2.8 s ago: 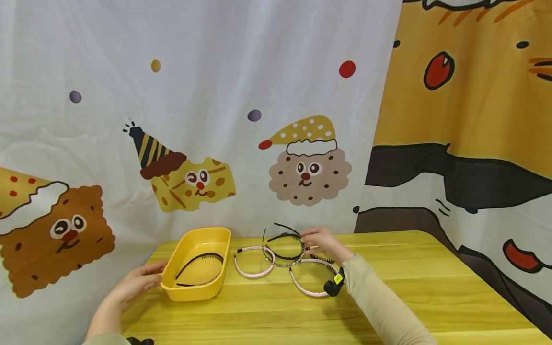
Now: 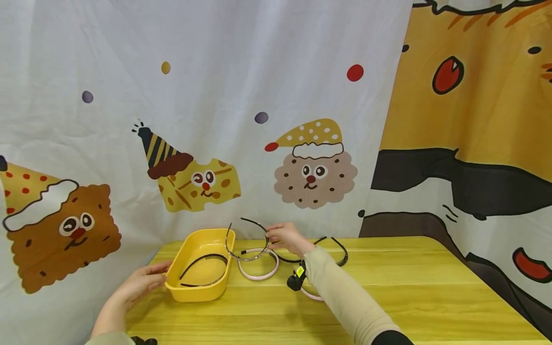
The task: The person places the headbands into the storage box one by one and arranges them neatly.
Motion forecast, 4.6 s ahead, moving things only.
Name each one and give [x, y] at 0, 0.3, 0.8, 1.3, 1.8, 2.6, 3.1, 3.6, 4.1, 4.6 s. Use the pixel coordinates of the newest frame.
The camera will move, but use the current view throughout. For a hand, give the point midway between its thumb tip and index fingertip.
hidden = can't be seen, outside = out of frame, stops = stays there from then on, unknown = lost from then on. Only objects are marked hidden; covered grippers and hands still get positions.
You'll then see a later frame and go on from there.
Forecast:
thin studded dark headband: [247, 240] [240, 240] [231, 240] [220, 244] [213, 247] [206, 251] [204, 254] [209, 264] stops
right hand: [267, 233] [260, 232] [251, 231] [240, 235] [233, 238] [225, 242] [223, 245] [225, 243] [244, 233] [279, 222]

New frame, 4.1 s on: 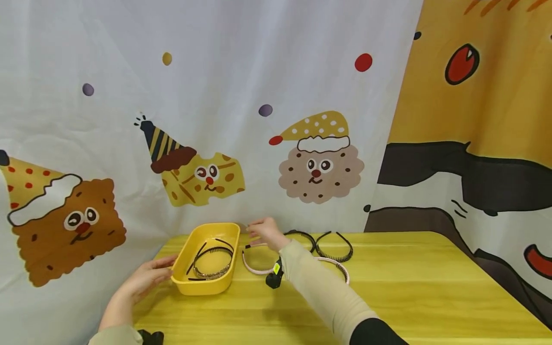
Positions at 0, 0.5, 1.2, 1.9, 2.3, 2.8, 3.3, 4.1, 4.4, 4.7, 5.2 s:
right hand: [248, 228] [283, 218] [332, 217] [354, 241] [355, 247] [352, 248] [349, 253] [353, 252] [357, 252] [358, 249] [363, 246]

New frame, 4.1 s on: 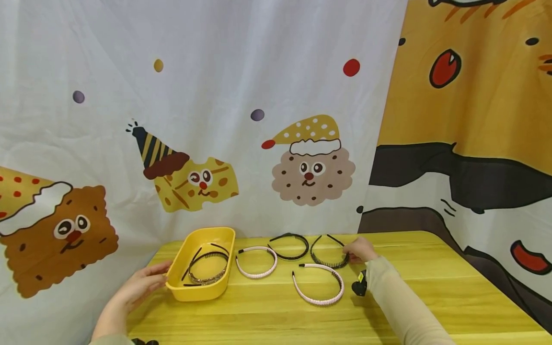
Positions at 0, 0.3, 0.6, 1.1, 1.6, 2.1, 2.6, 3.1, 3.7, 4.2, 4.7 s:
black toothed headband: [329, 251] [333, 251] [335, 252] [338, 247] [340, 240] [338, 234] [334, 233] [331, 234] [325, 235] [319, 235] [310, 237]
right hand: [347, 253] [351, 252] [352, 250] [356, 247] [357, 237] [355, 231] [352, 229] [348, 230] [342, 230] [335, 231] [327, 232]

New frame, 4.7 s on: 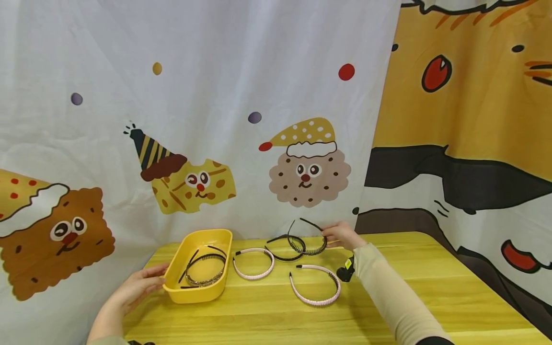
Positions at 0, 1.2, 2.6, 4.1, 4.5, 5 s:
black toothed headband: [307, 238] [293, 236] [274, 236] [250, 236] [241, 238] [229, 239]
right hand: [324, 232] [309, 230] [290, 229] [265, 229] [257, 230] [245, 231]

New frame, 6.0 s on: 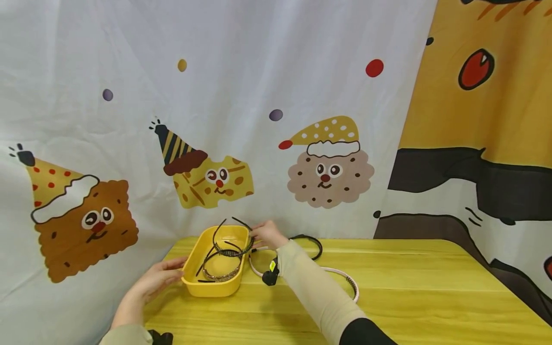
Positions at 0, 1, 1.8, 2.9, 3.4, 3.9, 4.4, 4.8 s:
black toothed headband: [232, 238] [225, 241] [221, 254] stops
right hand: [251, 232] [242, 236] [241, 238] [245, 236] [265, 231] [295, 235] [320, 245] [343, 256]

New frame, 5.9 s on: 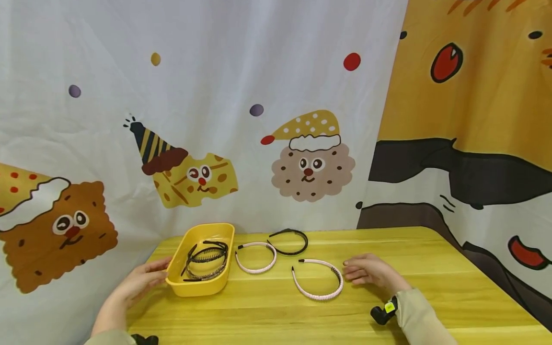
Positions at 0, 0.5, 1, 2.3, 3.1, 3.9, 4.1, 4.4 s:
pink ribbed headband: [317, 279] [317, 279] [317, 281] [322, 273] [324, 263] [323, 248] stops
right hand: [347, 265] [343, 275] [339, 280] [343, 266] [345, 257] [345, 242] stops

